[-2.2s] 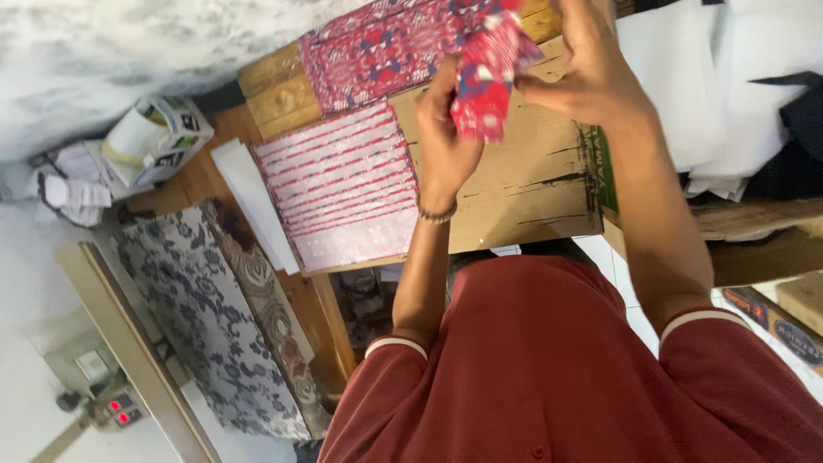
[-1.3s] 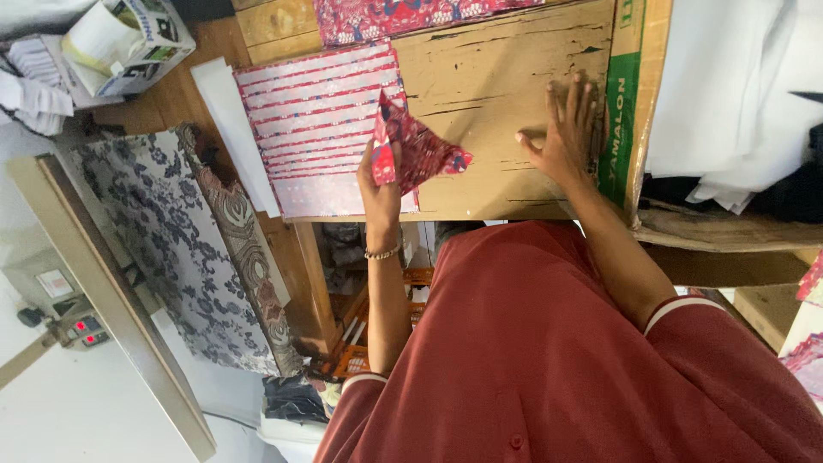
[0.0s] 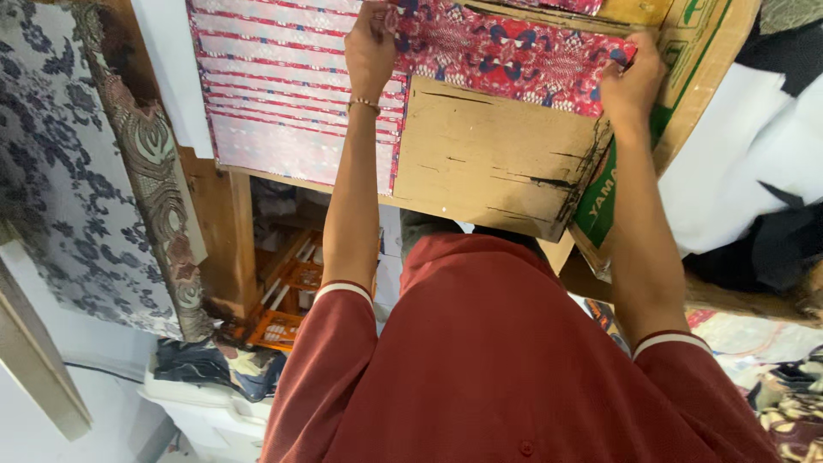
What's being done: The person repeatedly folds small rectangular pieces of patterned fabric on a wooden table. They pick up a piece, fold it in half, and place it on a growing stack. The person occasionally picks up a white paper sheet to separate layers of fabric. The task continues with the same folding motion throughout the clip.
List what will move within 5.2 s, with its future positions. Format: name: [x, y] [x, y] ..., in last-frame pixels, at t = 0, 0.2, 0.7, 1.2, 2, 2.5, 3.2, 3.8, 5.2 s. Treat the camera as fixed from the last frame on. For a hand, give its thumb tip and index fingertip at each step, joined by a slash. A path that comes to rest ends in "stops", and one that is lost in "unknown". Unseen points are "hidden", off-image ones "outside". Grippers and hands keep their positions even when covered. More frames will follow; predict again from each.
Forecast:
red patterned fabric strip: [508, 55] [514, 51] [519, 52] [526, 35] [548, 28] stops
white paper sheet: [177, 71] [177, 71] [177, 71] [177, 71] [177, 71] [92, 76] [2, 114] [23, 118] [567, 195]
left hand: [383, 28]/[384, 8] [384, 27]/[385, 18] [395, 13]/[391, 7] [391, 4]/[383, 5] [224, 81]/[196, 78] [164, 80]/[166, 78] [125, 112]/[128, 110] [82, 115]/[95, 119] [434, 99]/[456, 82]
right hand: [617, 65]/[623, 48] [619, 58]/[633, 36] [614, 60]/[631, 36] [625, 53]/[655, 15] [500, 79]/[523, 50] [456, 139]/[475, 118] [408, 123]/[415, 106] [406, 100]/[409, 82] [561, 197]/[555, 162]

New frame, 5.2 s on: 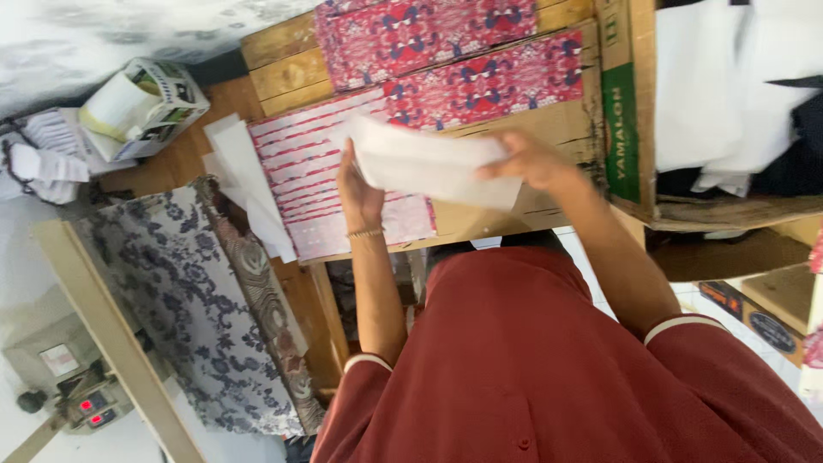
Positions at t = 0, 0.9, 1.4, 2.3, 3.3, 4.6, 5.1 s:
white paper sheet: [431, 163] [483, 74] [490, 67] [474, 61] stops
red patterned fabric strip: [431, 35] [431, 35] [431, 35] [431, 35] [413, 0] outside [478, 104]
left hand: [350, 147]/[365, 130] [397, 90]/[390, 86] [395, 86]/[386, 79] [415, 89]/[396, 79] [317, 132]/[314, 128] outside [438, 70]/[431, 75]
right hand: [481, 180]/[470, 157] [559, 53]/[565, 35] [569, 44]/outside [514, 70]/[515, 38] [344, 26]/[345, 24] outside [570, 117]/[571, 104]

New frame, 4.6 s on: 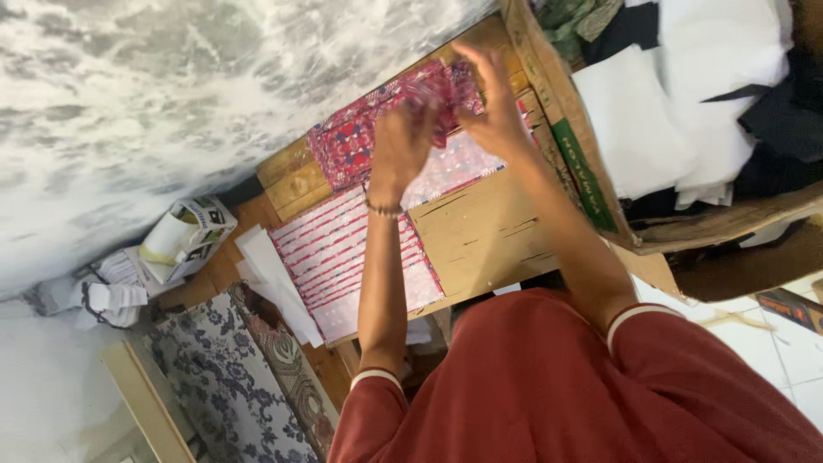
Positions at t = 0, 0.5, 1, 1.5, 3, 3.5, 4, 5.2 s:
red patterned fabric strip: [435, 100] [438, 193] [440, 169] [447, 156] [451, 150] [451, 150] hidden hidden
white paper sheet: [280, 286] [280, 286] [280, 286] [280, 286] [339, 271] [435, 184] [454, 149] [455, 150]
left hand: [432, 99]/[423, 121] [384, 185]/[381, 188] [368, 194]/[365, 197] [365, 186]/[359, 185] [309, 306]/[312, 294] [363, 211]/[362, 205] [380, 196]/[370, 191] [357, 255]/[346, 248]
right hand: [451, 110]/[450, 58] [522, 191]/[522, 177] [495, 138]/[488, 124] [502, 120]/[491, 102] [333, 321]/[337, 311] [481, 170]/[484, 155] [506, 132]/[510, 95] [315, 164]/[303, 146]

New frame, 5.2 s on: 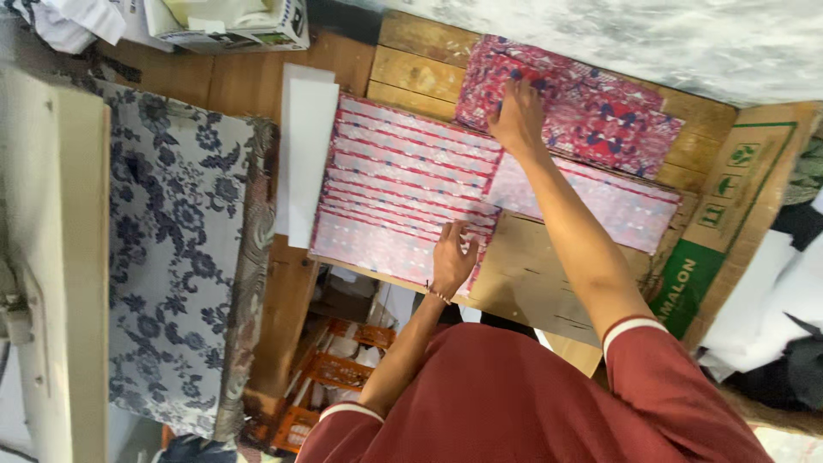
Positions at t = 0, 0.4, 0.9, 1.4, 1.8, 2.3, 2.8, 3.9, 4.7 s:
red patterned fabric strip: [575, 113] [590, 121] [584, 129] [679, 176] [608, 248] [537, 238] [568, 205] [597, 209] [597, 209]
white paper sheet: [310, 161] [310, 161] [310, 161] [310, 161] [310, 161] [310, 161] [310, 161] [320, 147] [323, 153]
left hand: [475, 237]/[468, 222] [420, 217]/[412, 207] [533, 124]/[502, 103] [761, 268]/[799, 255] [777, 341]/[819, 314] [504, 221]/[497, 213] [508, 185]/[502, 177] [304, 176]/[301, 178] [306, 183]/[307, 183]
right hand: [498, 112]/[509, 86] [518, 106]/[522, 103] [544, 118]/[542, 117] [740, 237]/[819, 202] [702, 334]/[701, 317] [649, 281]/[650, 266] [668, 237]/[675, 224] [556, 260]/[574, 236] [518, 255]/[530, 235]

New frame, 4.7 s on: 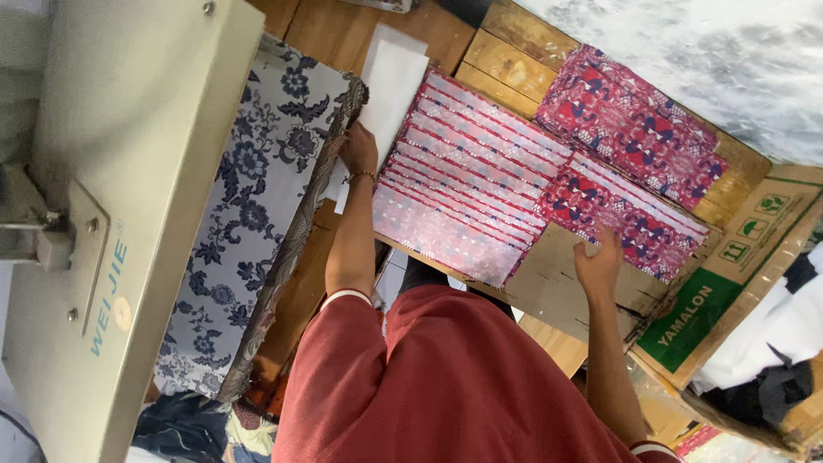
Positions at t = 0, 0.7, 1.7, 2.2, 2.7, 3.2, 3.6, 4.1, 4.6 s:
white paper sheet: [388, 96] [393, 92] [590, 242] [707, 282] [663, 254] [666, 247] [669, 246] [681, 238] [681, 238]
red patterned fabric strip: [633, 129] [633, 129] [633, 129] [633, 129] [633, 129] [633, 129] [633, 129] [633, 129] [673, 142]
left hand: [362, 124]/[359, 126] [369, 122]/[365, 123] [568, 229]/[563, 231] [670, 230]/[658, 204] [598, 217]/[596, 202] [599, 212]/[607, 195] [600, 212]/[605, 194] [597, 225]/[595, 211] [529, 231]/[525, 217]
right hand: [581, 242]/[598, 226] [589, 239]/[602, 225] [602, 287]/[597, 281] [736, 337]/[742, 320] [707, 273]/[728, 264] [713, 265]/[742, 255] [719, 263]/[751, 252] [693, 209]/[722, 190] [626, 121]/[646, 98]

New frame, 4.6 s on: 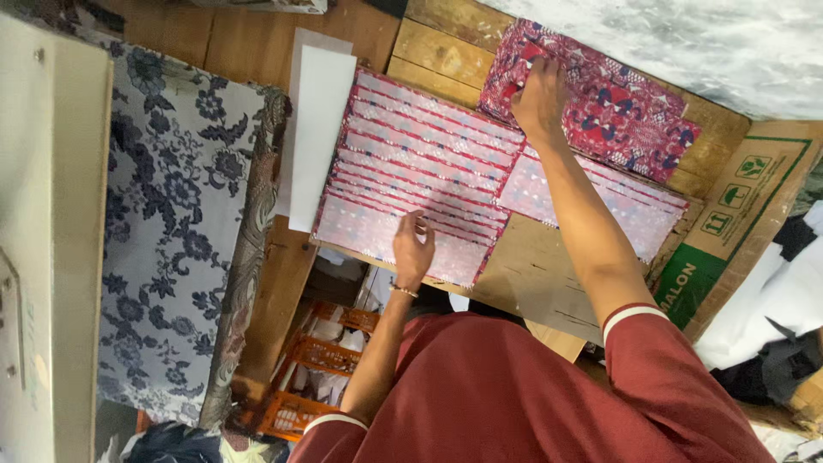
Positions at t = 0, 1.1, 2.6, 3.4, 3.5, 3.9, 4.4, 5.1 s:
red patterned fabric strip: [594, 109] [614, 159] [554, 211] [571, 215] [574, 214] [577, 223] stops
white paper sheet: [321, 139] [321, 139] [321, 139] [321, 139] [321, 139] [321, 139] [319, 127] [399, 238]
left hand: [430, 227]/[423, 213] [683, 220]/[699, 201] [503, 180]/[500, 174] [498, 179]/[496, 173] [499, 178]/[496, 173] [401, 158]/[385, 148] [292, 152]/[296, 160] [363, 248]/[354, 242]
right hand: [523, 95]/[538, 67] [657, 215]/[717, 176] [633, 247]/[642, 247] [636, 244]/[652, 241] [636, 247]/[654, 243] [620, 253]/[652, 244] [561, 261]/[586, 248] [411, 285]/[401, 253]

